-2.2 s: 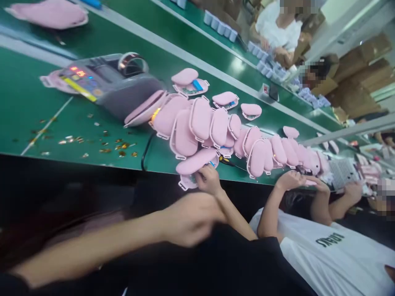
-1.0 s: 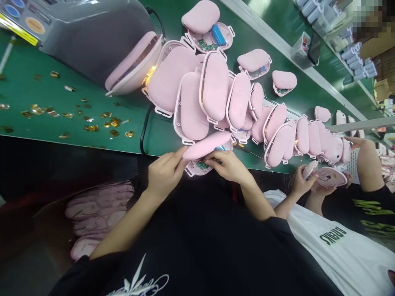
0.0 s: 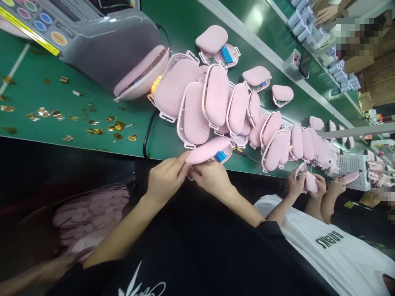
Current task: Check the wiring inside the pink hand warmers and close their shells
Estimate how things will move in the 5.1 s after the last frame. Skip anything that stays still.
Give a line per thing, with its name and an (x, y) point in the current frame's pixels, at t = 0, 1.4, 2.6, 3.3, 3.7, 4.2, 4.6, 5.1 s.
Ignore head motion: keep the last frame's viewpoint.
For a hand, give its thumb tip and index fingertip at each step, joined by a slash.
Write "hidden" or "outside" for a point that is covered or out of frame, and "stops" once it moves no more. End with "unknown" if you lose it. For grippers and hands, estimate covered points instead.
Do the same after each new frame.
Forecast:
left hand: (189, 162)/(190, 152) (186, 159)/(187, 149) (190, 160)/(197, 145) (190, 160)/(194, 148) (190, 160)/(193, 150) (190, 161)/(192, 152) (191, 161)/(194, 149) (196, 158)/(199, 145)
right hand: (189, 169)/(190, 168) (193, 170)/(191, 168) (207, 167)/(201, 166) (207, 166)/(203, 167) (207, 166)/(202, 166) (200, 175)/(200, 172) (198, 169)/(199, 165) (200, 166)/(198, 169)

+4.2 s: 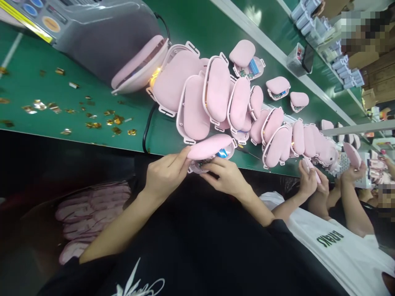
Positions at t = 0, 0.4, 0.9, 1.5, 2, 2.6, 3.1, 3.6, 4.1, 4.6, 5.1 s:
left hand: (188, 157)/(190, 147) (190, 156)/(192, 144) (195, 154)/(197, 139) (196, 154)/(199, 142) (196, 155)/(197, 144) (196, 158)/(199, 147) (197, 161)/(198, 150) (197, 161)/(197, 150) (199, 165)/(199, 155) stops
right hand: (199, 170)/(199, 167) (197, 165)/(198, 161) (198, 162)/(197, 165) (202, 159)/(199, 159) (203, 160)/(197, 158) (204, 160)/(199, 157) (205, 164)/(202, 164) (205, 163)/(206, 165) (205, 165)/(205, 165) (205, 163)/(201, 161) (206, 165)/(202, 165)

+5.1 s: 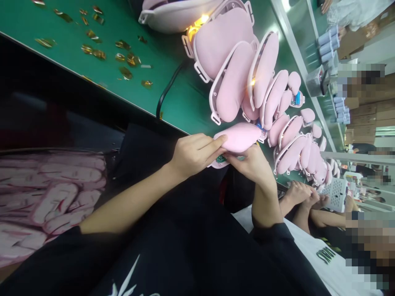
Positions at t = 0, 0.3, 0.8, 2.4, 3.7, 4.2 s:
pink hand warmer: (238, 140) (239, 143) (236, 147) (226, 163) (221, 166) (220, 162)
right hand: (226, 154)/(221, 153) (223, 161)/(223, 158) (224, 171)/(226, 166) (239, 179)/(228, 150) (237, 185)/(226, 156) (230, 181)/(226, 152)

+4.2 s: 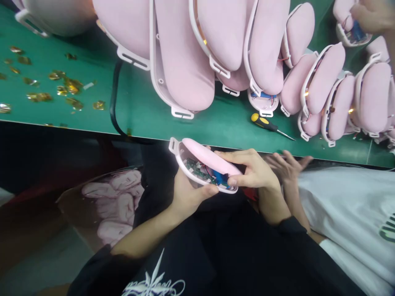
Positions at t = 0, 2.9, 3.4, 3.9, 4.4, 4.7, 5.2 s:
pink hand warmer: (206, 166) (240, 150) (242, 146) (228, 143) (231, 148) (231, 154) (237, 152)
left hand: (219, 190)/(205, 150) (216, 158)/(220, 132) (220, 157)/(231, 154) (207, 156)/(224, 149) (203, 155)/(222, 152) (231, 166)/(245, 163) (232, 160)/(245, 157)
right hand: (224, 187)/(212, 150) (246, 157)/(242, 150) (248, 153)/(243, 146) (243, 157)/(238, 145) (243, 163)/(242, 148) (241, 175)/(238, 161) (245, 166)/(247, 157)

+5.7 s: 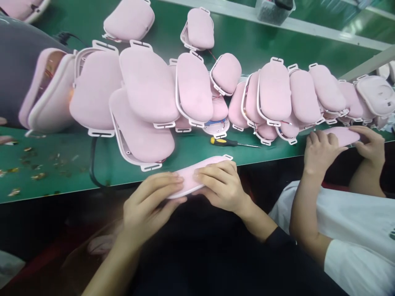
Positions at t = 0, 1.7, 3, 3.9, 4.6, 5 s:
pink hand warmer: (191, 178) outside (292, 17) stops
pink hand warmer: (199, 30) (199, 30) hidden (173, 207) (169, 214) (172, 213)
right hand: (195, 186)/(192, 178) (264, 17)/(275, 7) (63, 116)/outside (167, 185)/(170, 185) (178, 179)/(165, 185) (162, 190)/(172, 190)

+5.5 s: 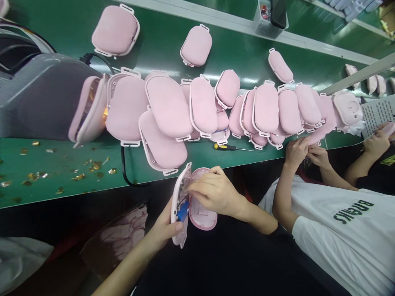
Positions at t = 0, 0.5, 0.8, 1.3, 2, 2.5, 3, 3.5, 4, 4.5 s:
pink hand warmer: (192, 204) (192, 204) (192, 205) (193, 205) (192, 204) (191, 196) (191, 197) (195, 197) (193, 198) (190, 198)
left hand: (181, 221)/(186, 185) (177, 221)/(188, 185) (183, 223)/(189, 182) (181, 224)/(190, 185) (178, 218)/(194, 182) (183, 214)/(190, 177) unknown
right hand: (188, 188)/(187, 190) (189, 188)/(185, 190) (187, 190)/(184, 192) (188, 188)/(185, 192) (193, 191)/(195, 187) (191, 193)/(193, 198) (192, 190)/(190, 190) (194, 178)/(192, 179) (194, 179)/(193, 180) (191, 175)/(189, 174)

